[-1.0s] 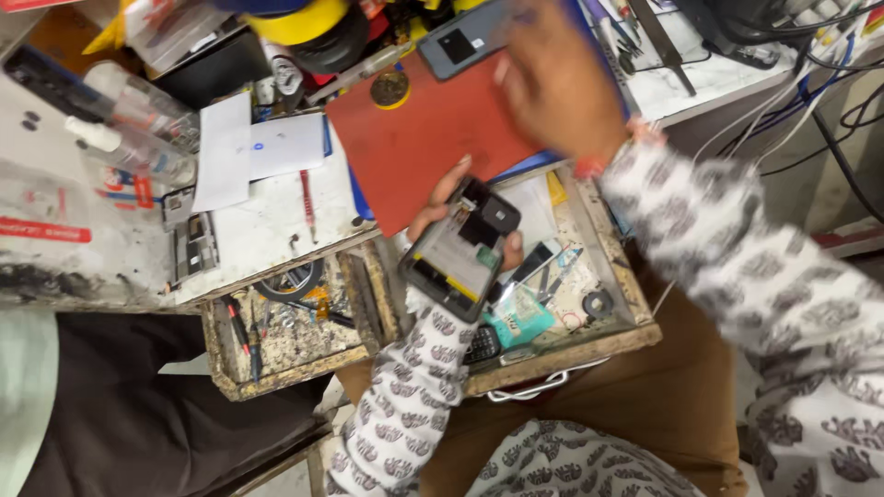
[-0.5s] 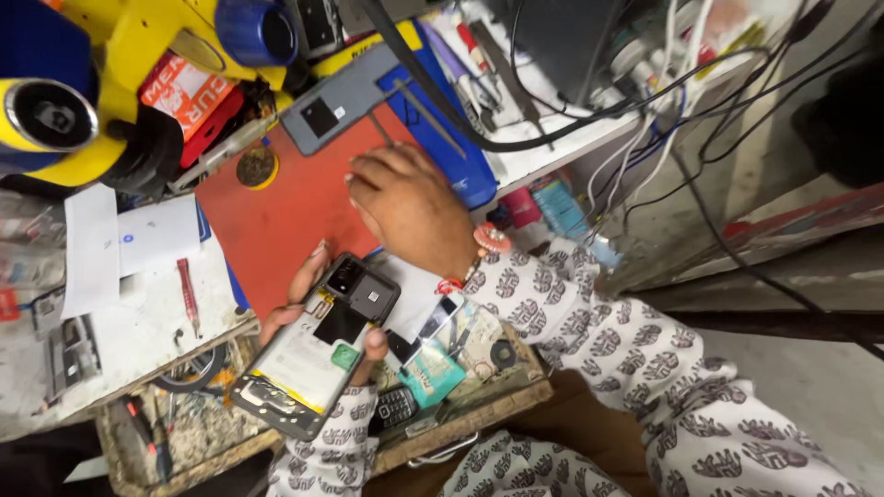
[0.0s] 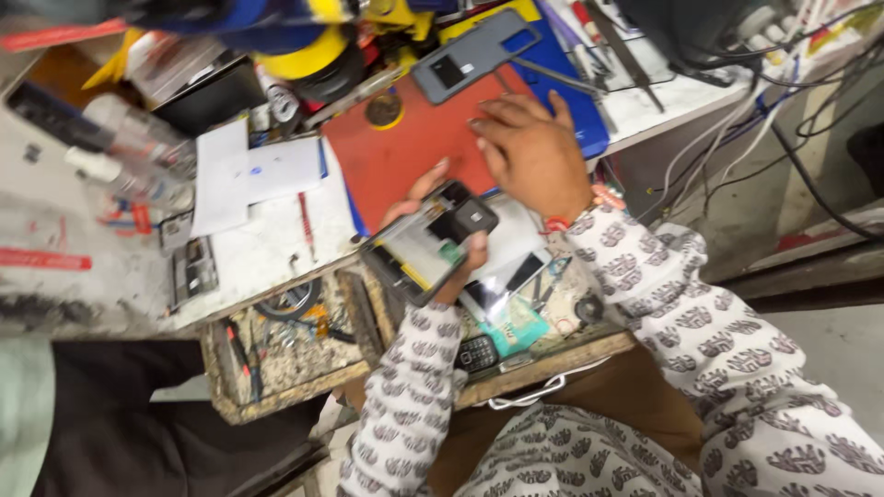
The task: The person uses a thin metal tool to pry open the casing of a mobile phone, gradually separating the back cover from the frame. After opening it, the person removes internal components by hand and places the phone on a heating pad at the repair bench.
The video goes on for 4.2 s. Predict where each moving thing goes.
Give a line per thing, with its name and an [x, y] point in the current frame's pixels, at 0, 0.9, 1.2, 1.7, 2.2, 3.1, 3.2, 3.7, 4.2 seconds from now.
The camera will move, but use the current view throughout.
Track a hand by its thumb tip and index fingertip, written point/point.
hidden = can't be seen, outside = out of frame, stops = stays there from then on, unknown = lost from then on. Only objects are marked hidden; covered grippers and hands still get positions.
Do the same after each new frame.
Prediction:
opened smartphone with exposed battery: [430, 242] [404, 234] [431, 260] [453, 277] [450, 164] [443, 160] stops
left hand: [486, 239]/[422, 203] [456, 219]/[392, 195] [471, 248]/[404, 236] [473, 237]/[448, 248] [416, 223]/[390, 197] [419, 203]/[344, 174] [421, 203]/[349, 173] [422, 205]/[365, 173] [421, 202]/[373, 168]
right hand: [484, 143]/[474, 126] [469, 164]/[461, 131] [462, 201]/[459, 169] [457, 307]/[447, 228] [473, 219]/[426, 114] [521, 95]/[522, 83] [532, 92]/[536, 80] [535, 71]/[522, 53] [555, 37]/[541, 18]

